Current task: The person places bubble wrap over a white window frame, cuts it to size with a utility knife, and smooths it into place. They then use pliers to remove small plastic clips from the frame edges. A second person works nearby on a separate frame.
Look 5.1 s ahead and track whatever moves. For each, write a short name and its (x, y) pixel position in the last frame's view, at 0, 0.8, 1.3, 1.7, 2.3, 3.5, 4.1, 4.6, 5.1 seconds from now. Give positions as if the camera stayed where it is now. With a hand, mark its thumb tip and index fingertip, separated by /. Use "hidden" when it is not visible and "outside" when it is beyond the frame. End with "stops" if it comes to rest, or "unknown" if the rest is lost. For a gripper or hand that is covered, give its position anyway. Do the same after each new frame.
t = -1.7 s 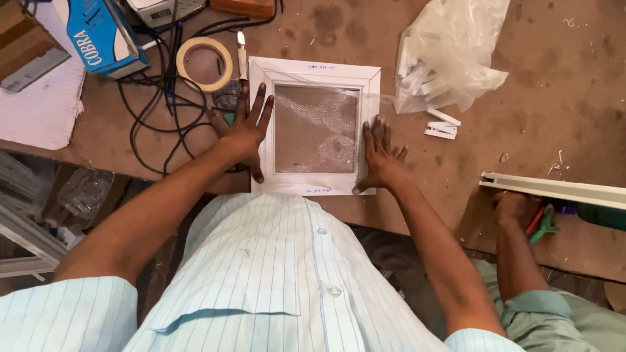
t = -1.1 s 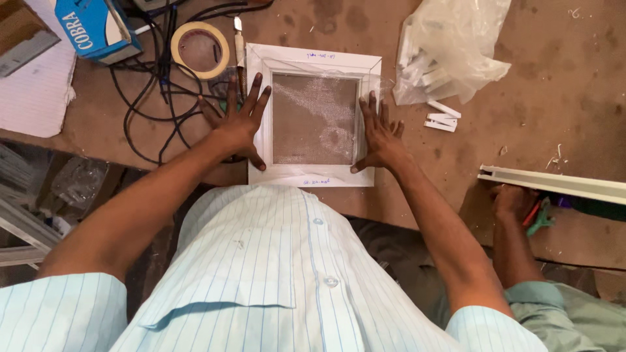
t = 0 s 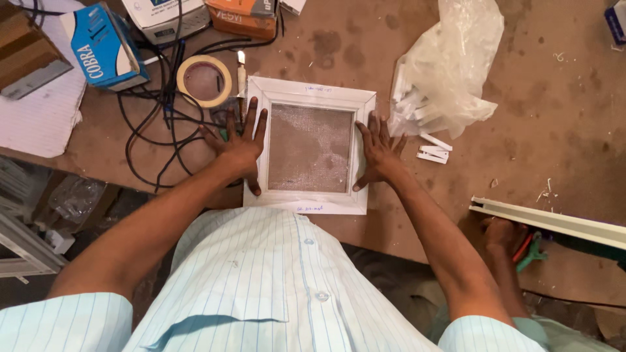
translucent mesh sheet: (311, 147) (312, 149) (309, 150) (311, 154) (319, 159) (321, 148) (314, 141) (316, 135) (318, 146)
left hand: (258, 196)/(261, 110) (258, 197)/(263, 110) (258, 195)/(262, 110) (256, 196)/(263, 110) (260, 191)/(284, 108) (259, 183)/(281, 104) (256, 175)/(265, 100) (255, 176)/(268, 99) (260, 184)/(272, 110)
right hand: (357, 192)/(359, 122) (357, 191)/(361, 118) (357, 193)/(363, 121) (357, 192)/(365, 119) (364, 201)/(379, 130) (364, 194)/(375, 126) (360, 181)/(372, 133) (377, 158)/(380, 136) (343, 7)/outside

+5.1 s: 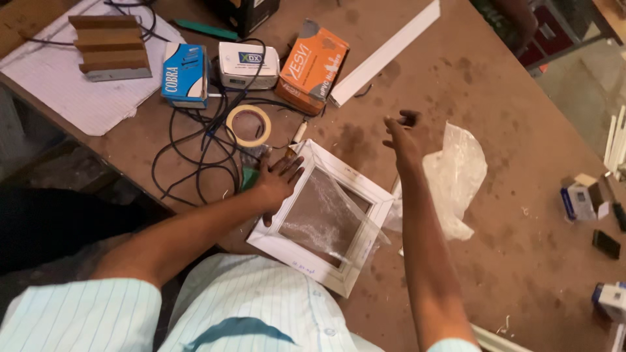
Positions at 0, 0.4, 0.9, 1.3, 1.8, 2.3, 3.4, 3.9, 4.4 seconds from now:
long white plastic profile strip: (386, 54) (386, 49) (383, 52) (402, 99) (321, 159) (329, 170) (355, 170) stops
left hand: (264, 228)/(301, 169) (278, 209)/(299, 174) (287, 197)/(300, 171) (273, 218)/(298, 173) (271, 226)/(304, 171) (267, 228)/(303, 170) (270, 225)/(305, 167) (269, 221)/(305, 164) (269, 218)/(308, 164)
right hand: (387, 120)/(400, 113) (356, 72)/(370, 74) (364, 92)/(383, 92) (401, 156)/(428, 146) (373, 259)/(383, 223) (371, 241)/(381, 219) (375, 236)/(379, 220) (345, 282)/(348, 267) (346, 282)/(354, 264)

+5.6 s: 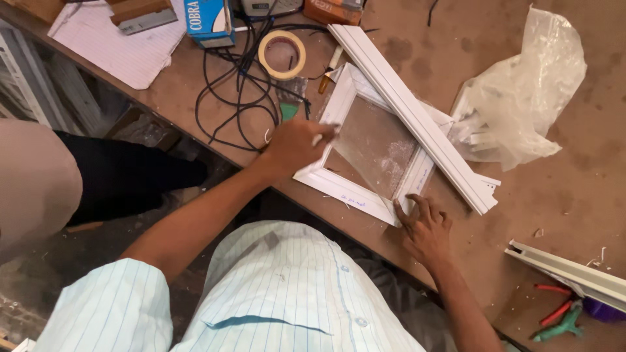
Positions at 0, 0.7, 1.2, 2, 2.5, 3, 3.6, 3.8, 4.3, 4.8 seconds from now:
translucent mesh sheet: (377, 149) (376, 147) (375, 147) (384, 137) (386, 139) (385, 141) (379, 145) (377, 151) (375, 145) (377, 142)
long black rubber cord: (235, 93) (235, 93) (235, 93) (235, 93) (263, 66) outside (198, 4) (209, 32) (228, 77) (236, 69)
left hand: (328, 138)/(333, 131) (290, 103)/(291, 93) outside (260, 56)/(244, 36) outside outside outside outside (157, 40)/(115, 39) (293, 81)/(272, 56)
right hand: (408, 233)/(396, 206) (410, 238)/(393, 209) (407, 236)/(393, 208) (410, 229)/(398, 199) (412, 232)/(400, 201) (410, 240)/(400, 206) (405, 247)/(397, 212) (401, 247)/(394, 214) (400, 246)/(391, 213) (405, 239)/(393, 208)

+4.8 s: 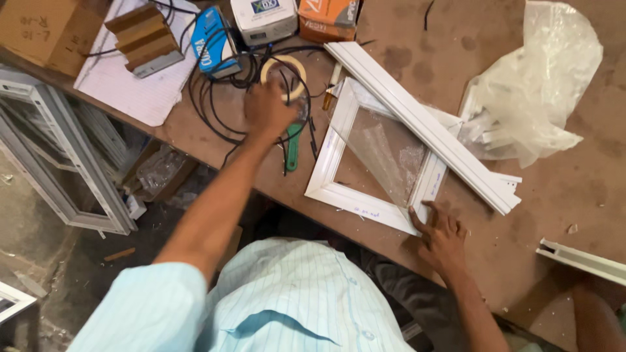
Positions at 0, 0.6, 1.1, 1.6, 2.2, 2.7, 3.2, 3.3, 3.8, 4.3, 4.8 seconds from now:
translucent mesh sheet: (386, 149) (388, 147) (386, 142) (385, 157) (371, 157) (373, 158) (371, 157) (372, 156) (379, 157) (390, 152) (408, 128)
long black rubber cord: (245, 98) (248, 90) (252, 94) (258, 95) (249, 101) (245, 102) (236, 106) (236, 104) (249, 102) (273, 114) (275, 123)
left hand: (298, 101)/(276, 81) (301, 92)/(286, 84) (280, 51)/(272, 45) (449, 153)/(461, 149) (376, 238)/(386, 228) (374, 241)/(385, 228) (375, 241)/(385, 229) (375, 242)/(386, 229) (381, 243)/(391, 234) (393, 242)/(397, 235) (383, 183)/(388, 169)
right hand: (425, 242)/(409, 212) (424, 243)/(411, 212) (425, 247)/(415, 213) (425, 254)/(414, 218) (423, 251)/(413, 216) (419, 251)/(415, 215) (416, 246)/(422, 219) (414, 243)/(419, 220) (414, 232)/(431, 217) (423, 230)/(436, 215) (475, 200)/(465, 196)

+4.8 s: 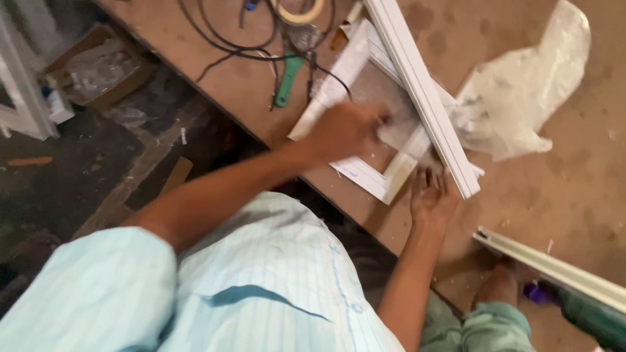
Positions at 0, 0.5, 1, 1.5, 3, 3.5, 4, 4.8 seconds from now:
red-handled cutting pliers: (526, 290) (526, 290) (526, 290) (526, 290) (526, 290) (510, 289) (495, 288) (457, 280)
left hand: (379, 133)/(389, 119) (339, 91)/(343, 85) (343, 96)/(338, 75) (213, 97)/(189, 73) unknown
right hand: (448, 171)/(439, 166) (461, 171)/(457, 161) (437, 211)/(454, 206) (464, 102)/(466, 89) (440, 247)/(442, 244) (484, 313)/(482, 312) (482, 292)/(480, 294) (406, 286)/(432, 258)

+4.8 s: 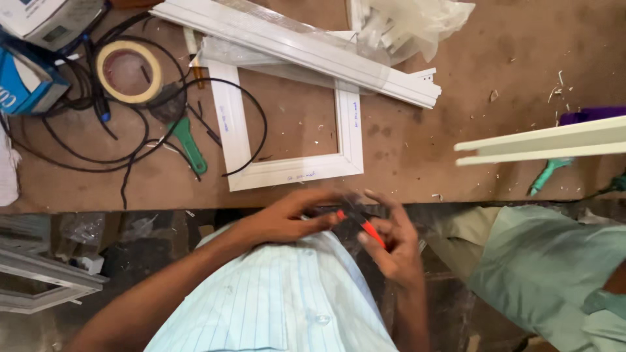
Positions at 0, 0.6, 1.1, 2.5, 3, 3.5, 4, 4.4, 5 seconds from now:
red-handled cutting pliers: (359, 221) (315, 169) (376, 210) (352, 185) (359, 182) (357, 177) (355, 175) (356, 177) (354, 190)
left hand: (330, 215)/(338, 197) (314, 172)/(327, 156) (310, 180)/(314, 155) (290, 196)/(295, 163) (293, 194)/(297, 161) stops
right hand: (364, 235)/(374, 193) (299, 193)/(298, 170) (376, 197)/(365, 200) (344, 187)/(349, 200) (349, 182)/(354, 191) (344, 172)/(351, 185) (341, 176)/(353, 178) (342, 178)/(354, 178) (347, 188)/(357, 202)

